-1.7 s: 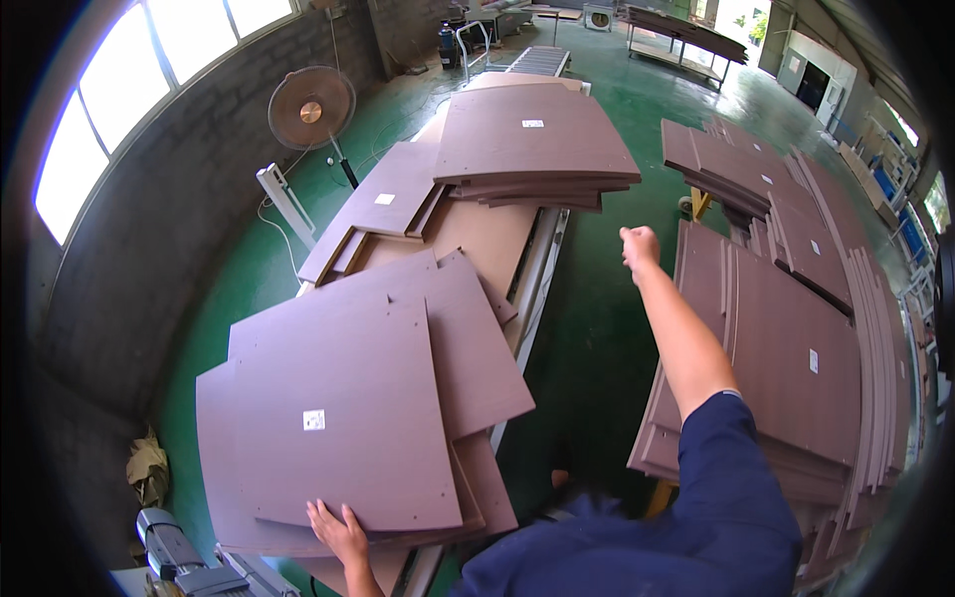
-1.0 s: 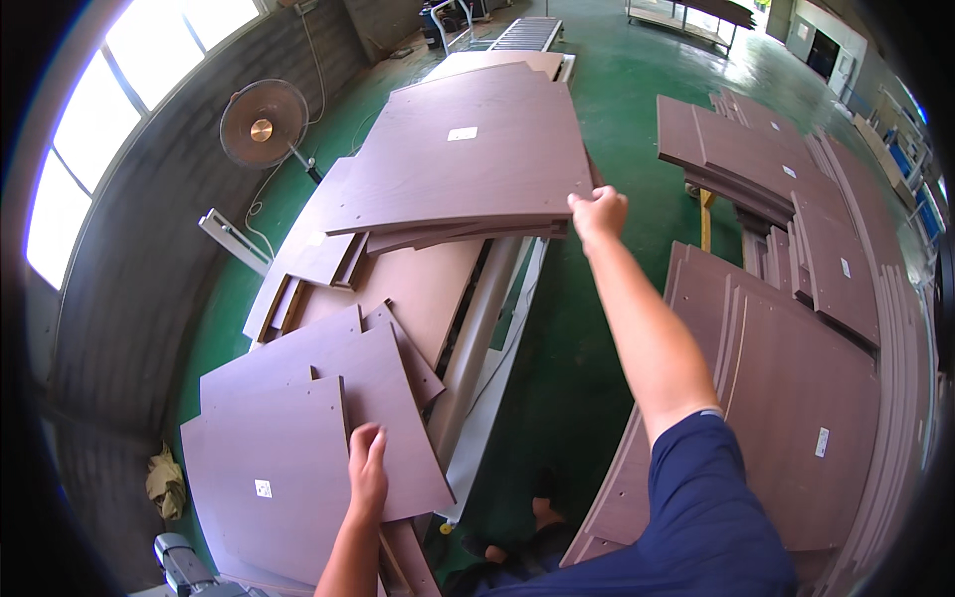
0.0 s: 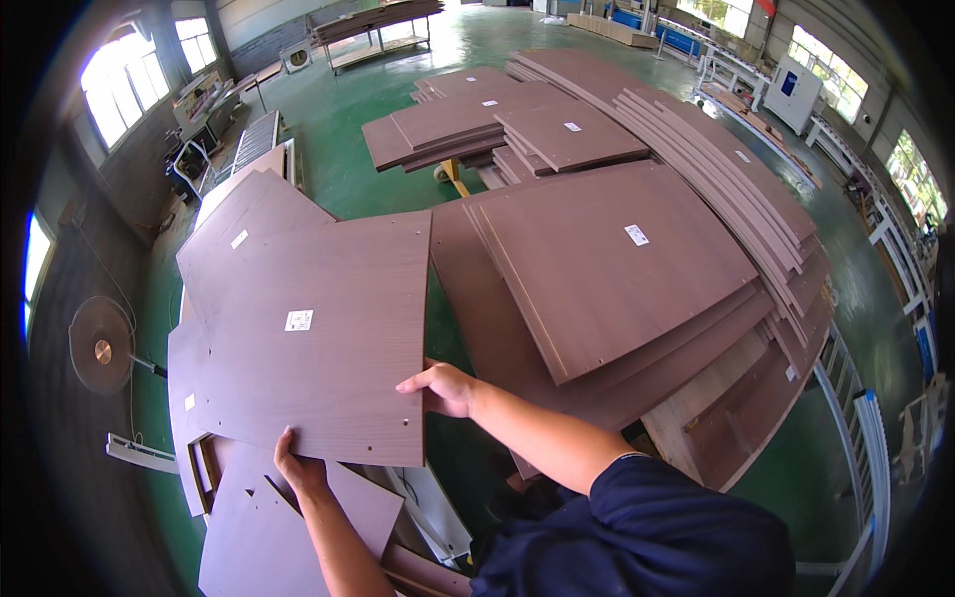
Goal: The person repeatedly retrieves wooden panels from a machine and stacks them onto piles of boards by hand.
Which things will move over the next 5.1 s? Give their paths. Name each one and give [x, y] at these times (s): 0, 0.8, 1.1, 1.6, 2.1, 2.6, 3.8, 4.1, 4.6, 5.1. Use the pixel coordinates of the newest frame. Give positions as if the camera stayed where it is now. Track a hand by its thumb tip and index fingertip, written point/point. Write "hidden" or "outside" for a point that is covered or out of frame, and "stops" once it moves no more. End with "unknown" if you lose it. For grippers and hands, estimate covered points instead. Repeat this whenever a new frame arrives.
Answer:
brown wooden panel with white label: [306, 328] [330, 343] [279, 332] [242, 278] [224, 291] [221, 251] stops
brown wooden panel with white label: hidden hidden hidden hidden hidden hidden hidden outside [237, 377] [224, 271]
left hand: [285, 427]/[291, 412] [320, 420]/[323, 405] [288, 398]/[291, 386] [253, 336]/[273, 341] [398, 543]/[407, 536] outside outside outside [319, 469]/[319, 443] [316, 479]/[326, 468]
right hand: [403, 385]/[388, 360] [456, 371]/[434, 350] [383, 318]/[374, 312] [351, 289]/[341, 258] [273, 314]/[263, 286] [286, 440]/[267, 432] outside [446, 577]/[400, 558] [375, 354]/[354, 333] [283, 303]/[290, 298]

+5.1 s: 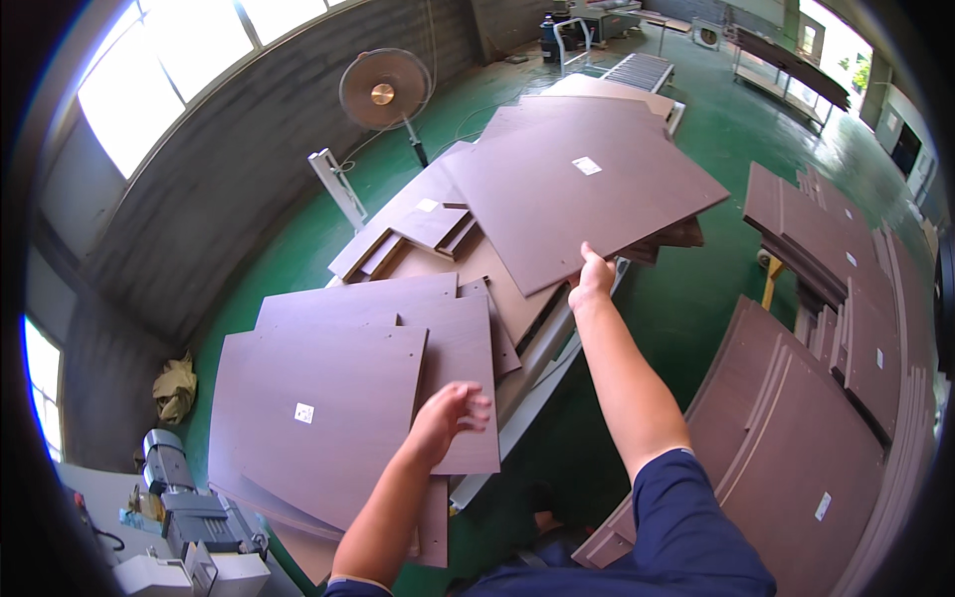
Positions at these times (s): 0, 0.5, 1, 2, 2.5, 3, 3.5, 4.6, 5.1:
brown wooden panel with white label: [582, 182] [560, 148] stops
brown wooden panel with white label: hidden hidden hidden hidden hidden hidden hidden outside [259, 520]
left hand: [462, 391]/[477, 391] [416, 524]/[431, 517] [420, 554]/[433, 548] outside outside outside outside outside [310, 579]/[315, 552]
right hand: [586, 242]/[593, 242] [553, 228]/[561, 215] [549, 214]/[557, 183] [429, 459]/[436, 435] [411, 495]/[419, 469] [445, 499]/[447, 478] [405, 541]/[400, 522] outside/[272, 575] [387, 523]/[376, 464]

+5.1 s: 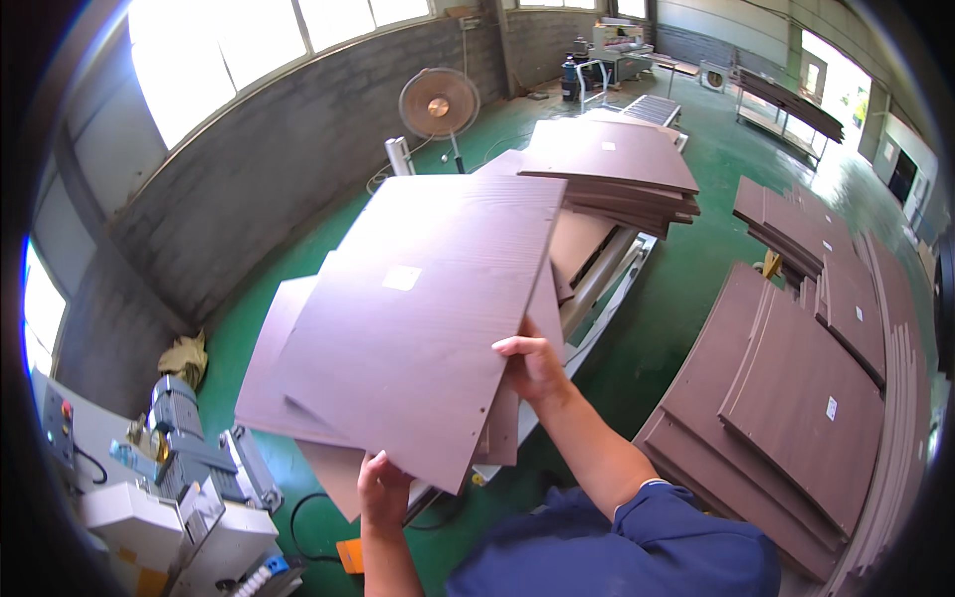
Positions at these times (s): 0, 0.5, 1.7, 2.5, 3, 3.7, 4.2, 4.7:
brown wooden panel with white label: [410, 306] [607, 181] [565, 167] stops
left hand: [381, 459]/[390, 432] [421, 463]/[430, 450] [457, 508]/[462, 504] [509, 580]/[519, 583] [473, 590]/[481, 590] outside outside outside
right hand: [504, 350]/[497, 306] [634, 235]/[638, 219] [553, 237]/[559, 243] [465, 361]/[458, 349] [441, 395]/[436, 381] [443, 414]/[432, 391] [446, 417]/[436, 393] [442, 403]/[436, 379]

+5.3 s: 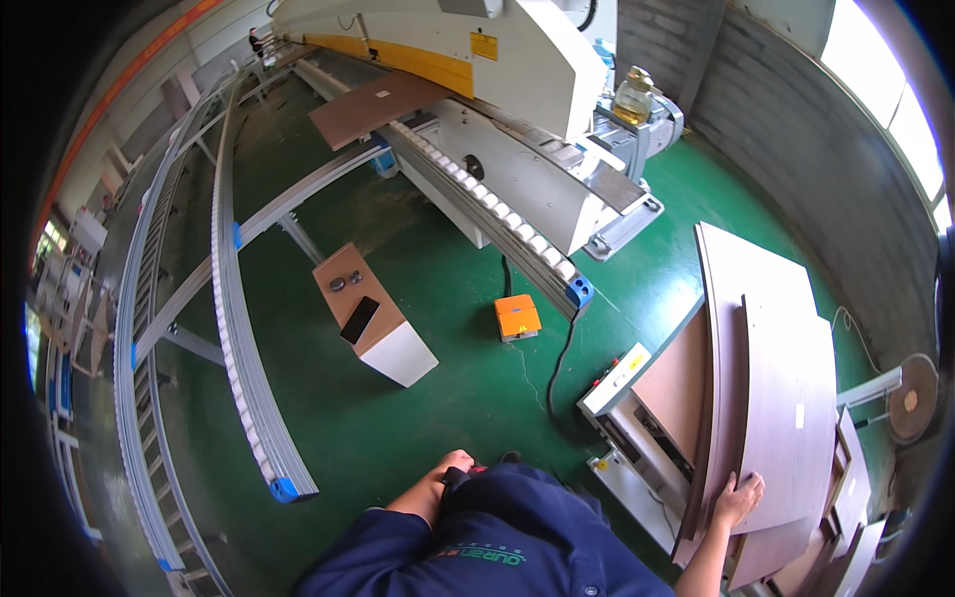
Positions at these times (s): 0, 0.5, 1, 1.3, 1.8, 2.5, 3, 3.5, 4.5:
brown wooden panel with white label: [376, 106] [376, 106] [376, 106] [446, 135] [525, 168] [694, 326] [770, 391] [793, 483] [777, 499]
left hand: [469, 461]/[468, 460] [431, 381]/[434, 386] [369, 239]/[375, 252] [379, 210]/[386, 218] [449, 275]/[455, 266] [460, 432]/[490, 399] [545, 411]/[580, 387] [693, 411]/[702, 423] [712, 374]/[691, 366]
right hand: [736, 477]/[755, 474] [735, 484]/[756, 476] [730, 494]/[749, 484] [722, 496]/[740, 487] [695, 467]/[712, 457] [697, 362]/[684, 346] [727, 485]/[731, 463] [715, 578]/[725, 566] [720, 578]/[712, 578]

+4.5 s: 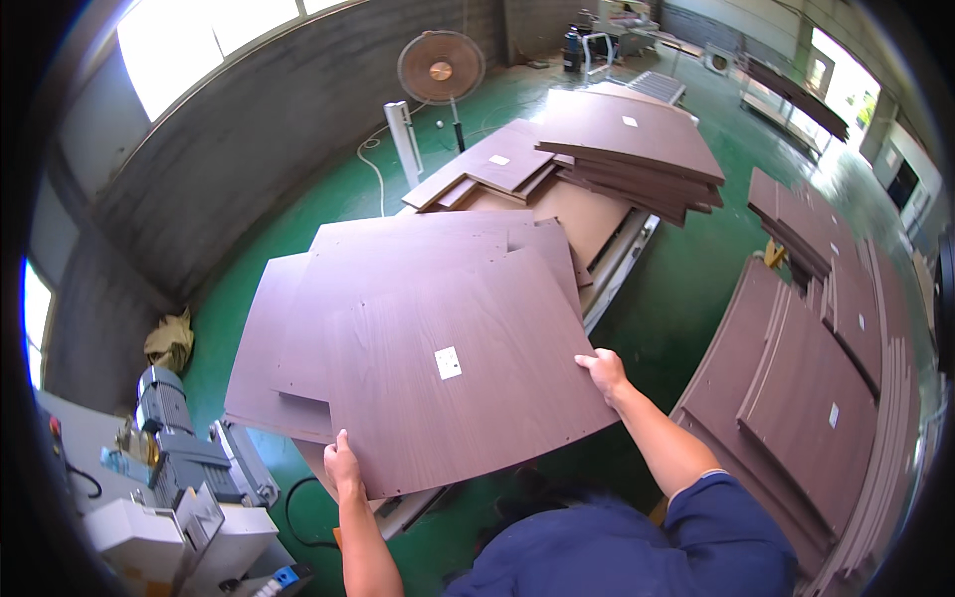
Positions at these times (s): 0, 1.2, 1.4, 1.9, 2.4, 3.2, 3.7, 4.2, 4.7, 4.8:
brown wooden panel with white label: [455, 370] [647, 141] [644, 137] [632, 125] stops
brown wooden panel with white label: hidden hidden hidden hidden hidden outside outside outside [282, 573] [282, 556]
left hand: [344, 430]/[343, 441] [564, 191]/[548, 157] [567, 174]/[555, 151] [558, 148]/[543, 131] [496, 286]/[487, 267] outside outside [360, 581]/[355, 569] outside outside
right hand: [582, 357]/[583, 359] [718, 222]/[727, 197] [719, 213]/[721, 191] [701, 182]/[712, 164] [708, 239]/[711, 225] [468, 498]/[454, 492] [478, 503]/[468, 497] [374, 527]/[373, 526] [394, 507]/[389, 494] [396, 508]/[392, 494]

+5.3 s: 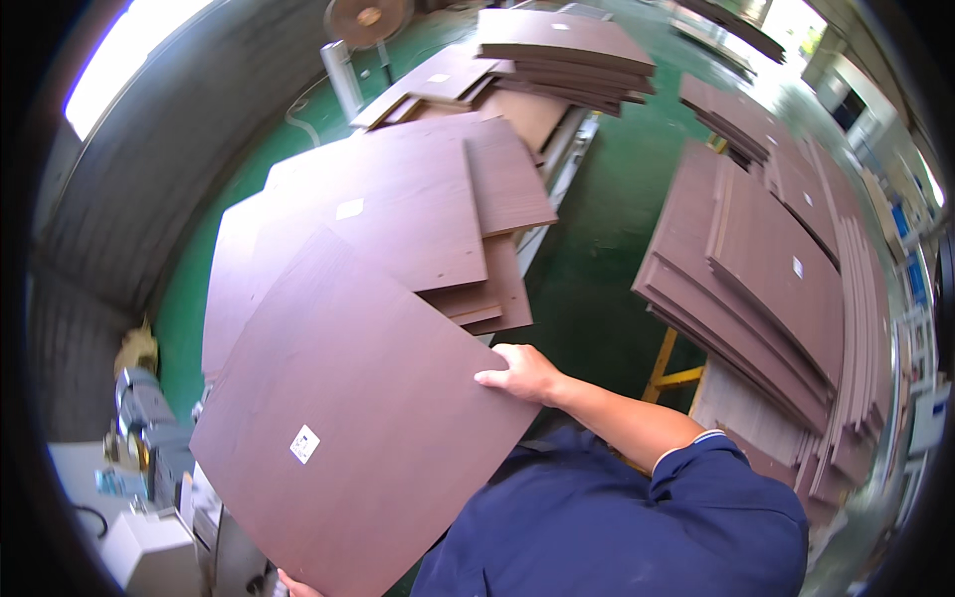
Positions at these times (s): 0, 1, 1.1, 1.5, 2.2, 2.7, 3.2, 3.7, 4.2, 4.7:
brown wooden panel with white label: [336, 433] [780, 283] [785, 283] [795, 267] [782, 259] [782, 259] [782, 259] [782, 259] [782, 259] hidden
brown wooden panel with white label: [366, 212] [366, 212] [366, 212] [366, 212] [366, 212] [366, 212] [376, 228] [454, 251] [717, 241] [780, 258]
left hand: [266, 556]/[280, 554] [628, 214]/[607, 233] [649, 218]/[624, 234] [706, 249]/[685, 219] [560, 322]/[545, 318] [309, 326]/[289, 338] [279, 297]/[252, 306] [302, 320]/[304, 343] [585, 212]/[561, 228] [718, 242]/[697, 229]
right hand: [482, 377]/[489, 366] [801, 393]/[790, 402] [803, 390]/[796, 404] [805, 360]/[815, 355] [794, 325]/[799, 320] [528, 274]/[530, 256] [485, 298]/[499, 280] [592, 291]/[602, 312] [794, 348]/[787, 368] [823, 356]/[826, 372]

